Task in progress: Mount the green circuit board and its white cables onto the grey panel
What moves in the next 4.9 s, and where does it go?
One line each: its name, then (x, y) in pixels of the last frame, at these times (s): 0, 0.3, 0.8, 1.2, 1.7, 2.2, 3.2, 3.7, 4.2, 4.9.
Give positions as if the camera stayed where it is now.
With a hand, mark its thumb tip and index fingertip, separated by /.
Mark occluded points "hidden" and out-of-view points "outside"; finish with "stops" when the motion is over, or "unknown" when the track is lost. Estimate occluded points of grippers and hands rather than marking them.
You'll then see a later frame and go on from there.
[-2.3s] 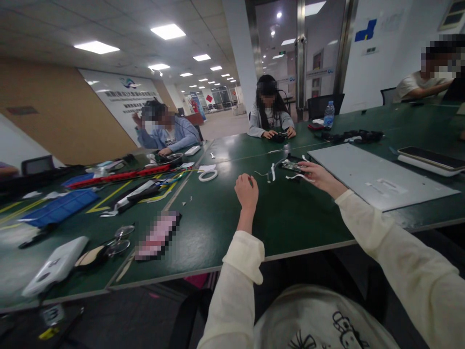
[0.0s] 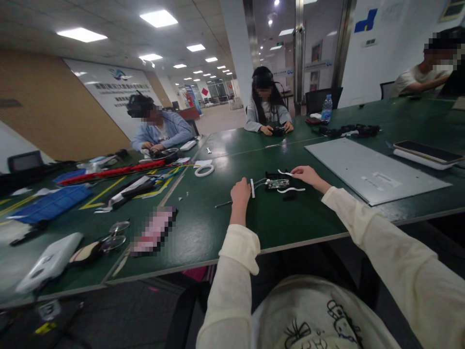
wavy white flat cable: (291, 190) (291, 190) (291, 190) (290, 189) (290, 186) (286, 180) (275, 174) (250, 194) (245, 196) (255, 197)
left hand: (249, 184)/(247, 184) (248, 184)/(247, 184) (273, 185)/(279, 181) (274, 191)/(277, 181) (274, 190)/(269, 183) (270, 187)/(263, 180) (272, 191)/(268, 182) (266, 186)/(267, 183) (262, 190)/(267, 183) (272, 187)/(269, 183)
right hand: (292, 176)/(291, 174) (292, 176)/(290, 174) (303, 170)/(300, 168) (327, 166)/(332, 164) (326, 166)/(330, 164) (319, 161)/(321, 158) (281, 168)/(283, 174) (253, 192)/(265, 198) (254, 198)/(243, 197) (277, 174)/(264, 165)

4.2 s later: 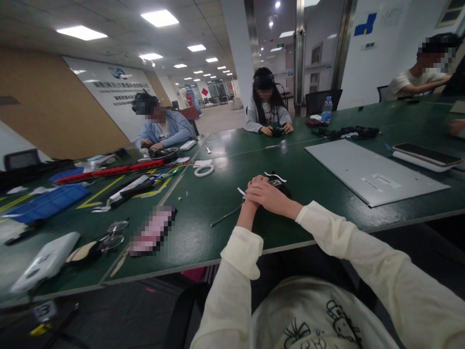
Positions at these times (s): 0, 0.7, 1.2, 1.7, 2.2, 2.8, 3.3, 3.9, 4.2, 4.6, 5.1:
green circuit board in black frame with cables: (275, 183) (271, 185) (272, 185) (271, 184) (270, 179) (266, 172) (267, 173) (267, 176) (270, 179) (271, 180) (274, 184)
grey panel: (369, 171) (369, 171) (369, 170) (365, 171) (342, 174) (307, 181) (297, 181) (275, 191) stops
wavy white flat cable: (246, 196) (255, 198) (254, 197) (252, 195) (250, 194) (245, 192) (245, 191) (245, 193) (248, 193) (249, 193) (252, 194)
left hand: (263, 191)/(267, 184) (272, 188)/(269, 184) (275, 193)/(267, 184) (274, 191)/(265, 185) (272, 186)/(262, 179) (267, 181)/(260, 172) (268, 182)/(259, 172) (267, 184)/(260, 175) (271, 188)/(263, 179) (271, 190)/(264, 180) (275, 192)/(267, 184)
right hand: (254, 198)/(244, 197) (277, 174)/(265, 165) (325, 166)/(329, 165) (316, 169)/(323, 166) (299, 177)/(304, 171) (279, 198)/(277, 191) (278, 211)/(266, 197) (284, 197)/(275, 194) (301, 179)/(302, 172) stops

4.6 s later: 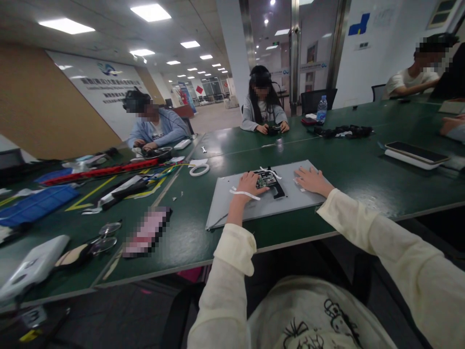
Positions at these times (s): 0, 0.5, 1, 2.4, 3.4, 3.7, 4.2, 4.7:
wavy white flat cable: (245, 193) (248, 194) (248, 194) (260, 187) (259, 185) (256, 186) (224, 195) (224, 193)
left hand: (267, 189)/(260, 180) (270, 191)/(263, 183) (268, 185)/(262, 180) (269, 178)/(272, 175) (267, 179)/(269, 173) (263, 177)/(265, 165) (232, 186)/(230, 185) (234, 185)/(234, 180)
right hand: (296, 178)/(295, 171) (296, 178)/(295, 171) (296, 178)/(295, 171) (286, 185)/(276, 178) (286, 185)/(280, 181) stops

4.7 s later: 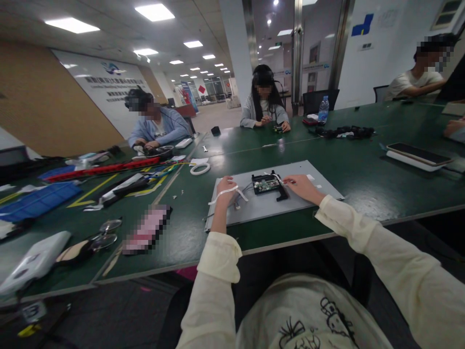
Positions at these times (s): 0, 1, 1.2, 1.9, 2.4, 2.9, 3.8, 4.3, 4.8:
green circuit board in black frame with cables: (267, 184) (267, 184) (267, 184) (267, 184) (267, 184) (267, 184) (266, 181) (284, 170) (324, 160)
grey panel: (270, 193) (270, 193) (270, 193) (270, 193) (270, 193) (270, 193) (269, 193) (289, 179) (332, 170)
wavy white flat cable: (224, 192) (235, 195) (253, 189) (276, 181) (283, 187) (282, 190) hidden hidden hidden
left hand: (234, 184)/(234, 179) (254, 182)/(246, 173) (261, 174)/(259, 164) (267, 167)/(275, 184) (279, 187)/(276, 196) (277, 191)/(275, 195) (261, 189)/(260, 191) (264, 188)/(261, 193) (259, 186)/(257, 187)
right hand: (288, 183)/(282, 182) (284, 180)/(279, 179) (279, 180)/(275, 187) (285, 176)/(290, 184) (285, 184)/(290, 189) (286, 188)/(293, 189) (281, 217)/(269, 198) (283, 194)/(281, 181) (304, 171)/(312, 166)

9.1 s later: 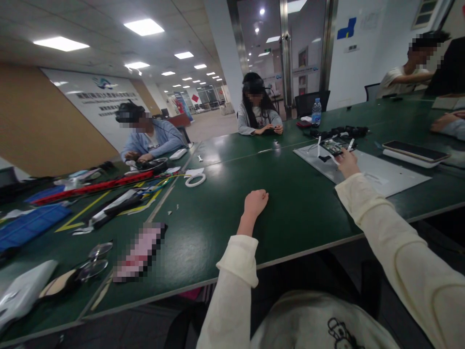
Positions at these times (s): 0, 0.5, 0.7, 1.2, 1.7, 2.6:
green circuit board in black frame with cables: (333, 148) (289, 157) (272, 170) (270, 178) (275, 185) (272, 184)
wavy white flat cable: hidden (294, 169) (283, 182) (282, 191) (288, 191) (251, 188)
left hand: (268, 194)/(265, 202) (256, 180)/(258, 189) (253, 177)/(258, 180) (251, 180)/(254, 184) (250, 177)/(255, 175) (254, 178)/(259, 177)
right hand: (341, 149)/(343, 148) (296, 159)/(298, 158) (284, 168)/(284, 166) (281, 175)/(279, 172) (287, 176)/(289, 176) (253, 187)/(256, 193)

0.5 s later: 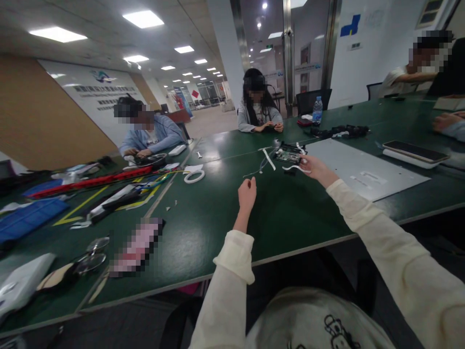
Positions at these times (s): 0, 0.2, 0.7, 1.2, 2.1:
green circuit board in black frame with cables: (288, 156) (271, 169) (269, 177) (273, 183) (270, 183)
wavy white flat cable: (293, 168) (282, 180) (280, 189) (287, 190) (249, 186)
left hand: (255, 178)/(257, 187) (252, 175)/(257, 178) (249, 178)/(253, 182) (249, 175)/(254, 173) (253, 176)/(258, 175)
right hand: (296, 157)/(297, 157) (283, 166)/(283, 165) (280, 174)/(278, 171) (286, 174)/(288, 174) (252, 185)/(255, 191)

